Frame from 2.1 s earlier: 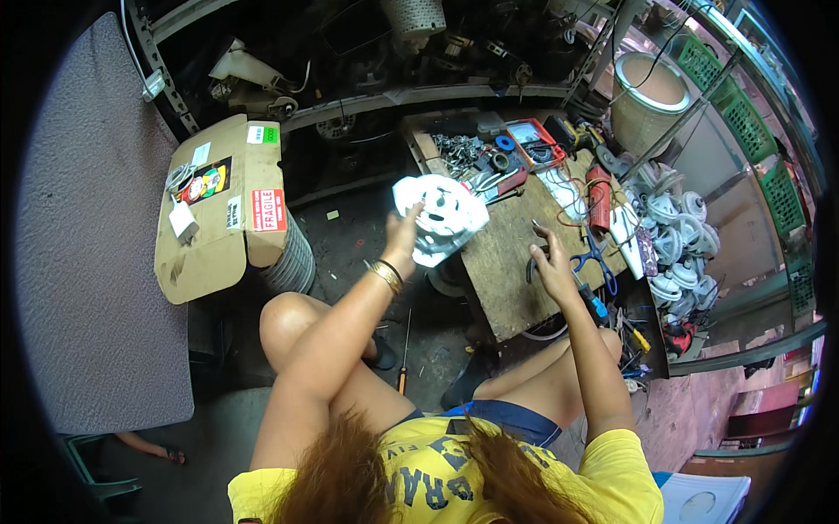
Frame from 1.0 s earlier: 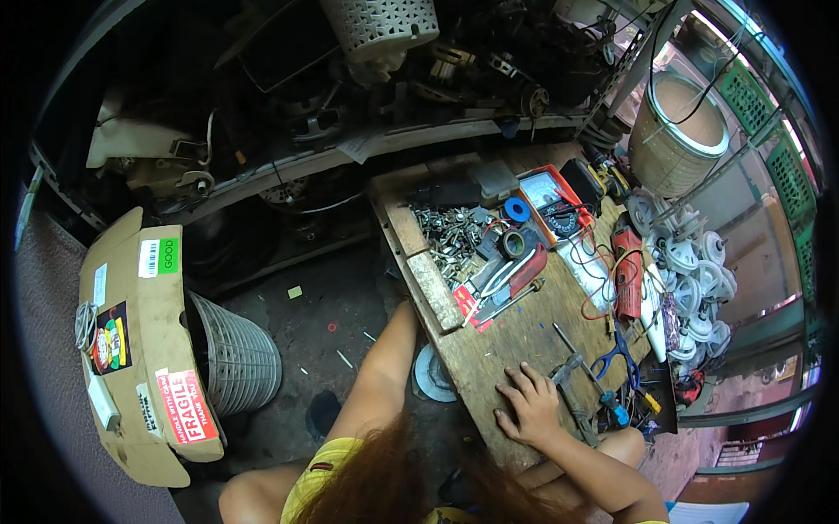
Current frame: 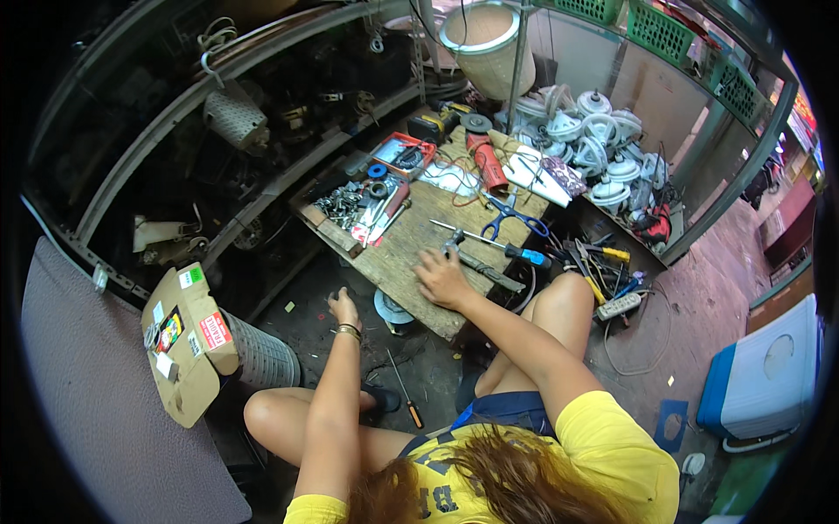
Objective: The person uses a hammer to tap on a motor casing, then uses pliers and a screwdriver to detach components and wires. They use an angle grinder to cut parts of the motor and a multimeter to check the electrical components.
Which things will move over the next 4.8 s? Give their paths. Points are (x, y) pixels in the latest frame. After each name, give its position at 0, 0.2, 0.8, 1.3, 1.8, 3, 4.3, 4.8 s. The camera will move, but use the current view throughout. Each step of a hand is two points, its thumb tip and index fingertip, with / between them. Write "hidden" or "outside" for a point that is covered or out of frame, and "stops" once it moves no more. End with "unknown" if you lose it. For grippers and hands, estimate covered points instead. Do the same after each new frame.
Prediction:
red angle grinder: (485, 157) (485, 157) (485, 157) (480, 155) (504, 129) (488, 241) (363, 231) (363, 240)
claw hammer: (480, 266) (474, 265) (467, 280) stops
left hand: (349, 285)/(337, 289) (358, 284)/(337, 280) (436, 277)/(425, 254) (434, 281)/(426, 262) (436, 276)/(425, 258) (474, 292)/(459, 254) (370, 243)/(376, 225) (383, 258)/(372, 233)
right hand: (426, 284)/(424, 264) (460, 272)/(466, 250) (486, 194)/(495, 187) (473, 181)/(500, 152) (486, 152)/(513, 120) (479, 319)/(511, 238) (586, 301)/(585, 284) (570, 366)/(565, 355)

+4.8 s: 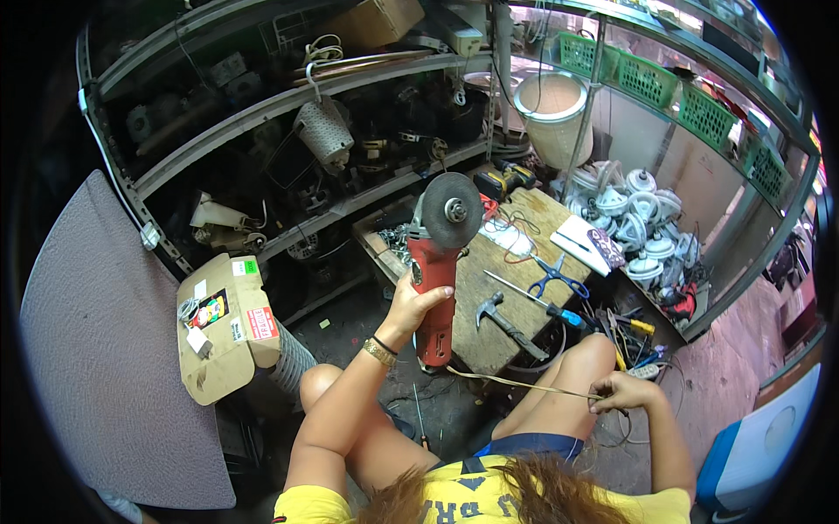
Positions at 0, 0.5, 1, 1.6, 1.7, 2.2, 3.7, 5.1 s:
red angle grinder: (435, 272) (438, 267) (478, 285) (502, 293) (463, 264) (398, 231) (411, 242) (421, 234)
left hand: (450, 291)/(442, 268) (448, 288)/(432, 260) (467, 309)/(459, 272) (491, 321)/(470, 269) (472, 297)/(442, 248) (416, 257)/(375, 228) (432, 268)/(399, 233) (433, 265)/(395, 239)
right hand: (589, 417)/(586, 407) (635, 406)/(629, 403) (636, 304)/(632, 289) (538, 253)/(544, 262) (526, 290)/(526, 295) (585, 306)/(568, 308) (482, 345)/(467, 338) (516, 298)/(511, 296)

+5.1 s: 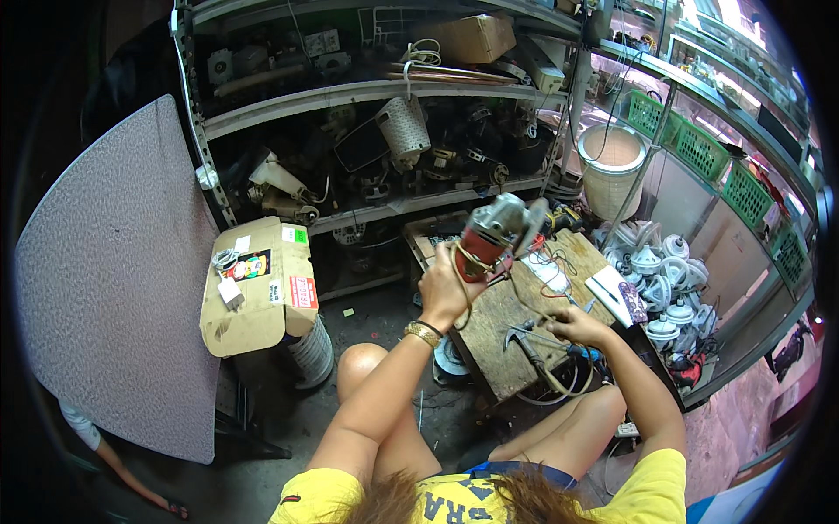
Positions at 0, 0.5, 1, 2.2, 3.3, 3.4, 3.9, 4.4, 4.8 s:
red angle grinder: (482, 246) (441, 233) (475, 259) (504, 305) (483, 275) (499, 287) (451, 237) (476, 264) (510, 294)
left hand: (484, 278)/(455, 246) (451, 261)/(418, 230) (466, 284)/(457, 247) (498, 314)/(496, 279) (474, 293)/(480, 255) (483, 295)/(494, 265) (457, 267)/(425, 229) (469, 295)/(458, 248) (513, 324)/(500, 262)
right hand: (547, 327)/(542, 325) (621, 328)/(589, 310) (574, 364)/(547, 334) (562, 220)/(580, 206) (524, 207)/(527, 200) (524, 189)/(532, 174) (499, 306)/(496, 296) (524, 319)/(520, 311) (535, 214)/(525, 207)

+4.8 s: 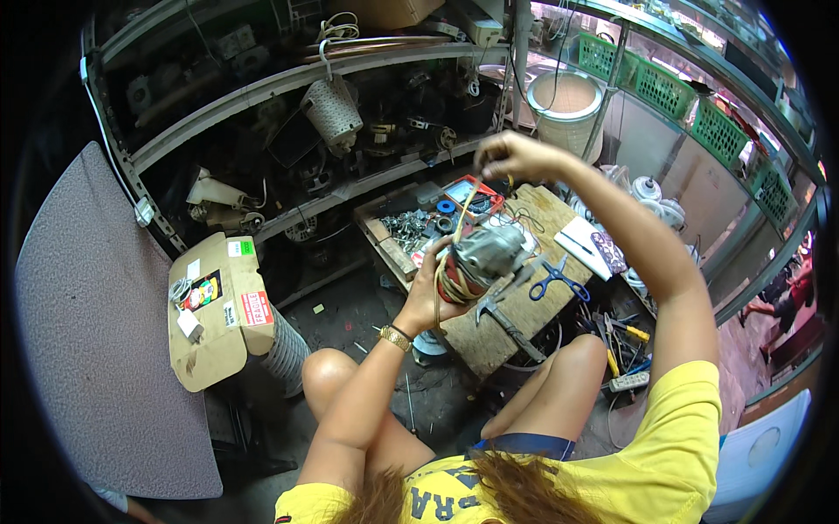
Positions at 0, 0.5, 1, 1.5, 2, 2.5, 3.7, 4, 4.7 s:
red angle grinder: (465, 272) (414, 251) (486, 224) (547, 200) (532, 187) (542, 187) (527, 184) stops
knife with dark red handle: (450, 244) (450, 244) (450, 244) (450, 244) (450, 244) (450, 244) (450, 244) (454, 241) (480, 270)
left hand: (476, 302)/(450, 236) (426, 255)/(405, 234) (448, 285)/(430, 253) (400, 294)/(393, 268) (395, 302)/(391, 278) (415, 316)/(415, 293) (431, 332)/(428, 307) (423, 325)/(418, 301) (432, 338)/(430, 310)
right hand: (481, 178)/(469, 171) (423, 299)/(434, 252) (484, 254)/(493, 233) (533, 197)/(548, 210) (516, 187)/(538, 199) (519, 203)/(532, 197) (462, 271)/(456, 251) (451, 255)/(443, 245) (471, 253)/(476, 241)

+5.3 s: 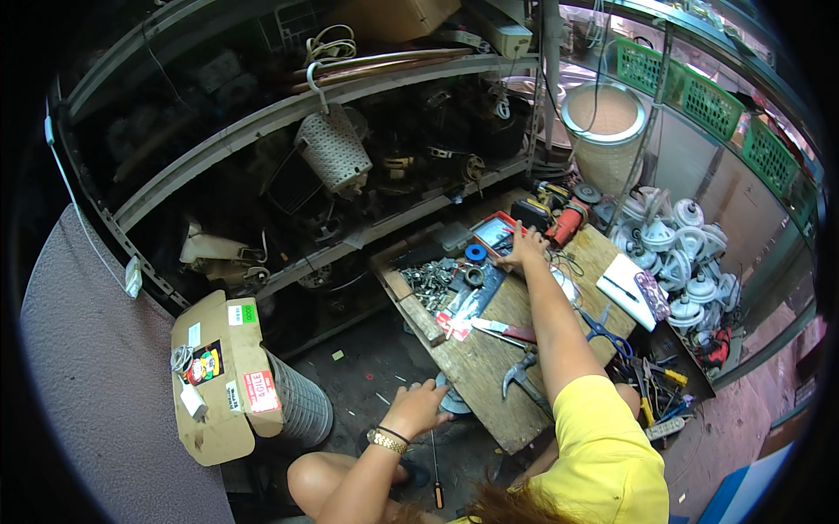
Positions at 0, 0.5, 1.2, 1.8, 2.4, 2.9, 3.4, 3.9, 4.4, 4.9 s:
multimeter in orange box with test leads: (502, 237) (524, 261) (481, 346) (481, 355) (478, 352) (476, 353) (477, 354) (475, 351) stops
left hand: (447, 415)/(444, 387) (492, 364)/(478, 335) (475, 357)/(472, 353) (475, 372)/(462, 346) (496, 383)/(484, 373) (484, 370)/(489, 356) (472, 362)/(482, 354) (478, 357)/(472, 352) (474, 356)/(480, 346) (500, 367)/(493, 345)
right hand: (495, 264)/(520, 220) (530, 280)/(558, 241) (564, 330)/(566, 324) (526, 374)/(528, 357) (517, 343)/(512, 338) (516, 354)/(516, 341) (525, 366)/(526, 353) (528, 368)/(530, 357) (542, 347)/(537, 336) (524, 276)/(519, 273)

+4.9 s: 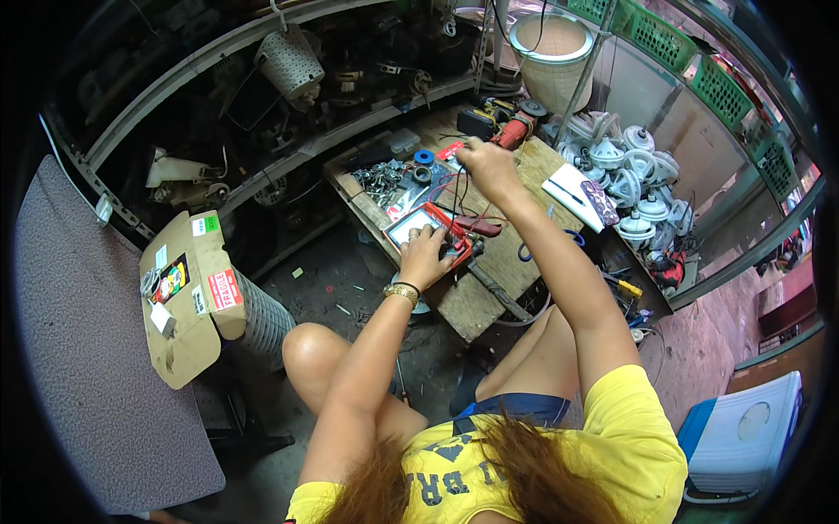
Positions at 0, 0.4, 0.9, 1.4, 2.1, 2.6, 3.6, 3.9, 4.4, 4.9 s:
left hand: (452, 258)/(443, 237) (458, 233)/(448, 208) (433, 216)/(434, 201) (439, 223)/(426, 199) (336, 493)/(354, 503) (345, 482)/(361, 487) (417, 233)/(416, 224) (403, 196)/(432, 218) (431, 231)/(410, 233) (419, 250)/(415, 234)
right hand: (466, 163)/(462, 161) (459, 178)/(444, 168) (488, 128)/(488, 116) (459, 186)/(474, 181) (462, 206)/(472, 184) (469, 209)/(480, 187) (435, 204)/(449, 179) (432, 221)/(422, 198) (455, 242)/(471, 225) (452, 243)/(457, 227)

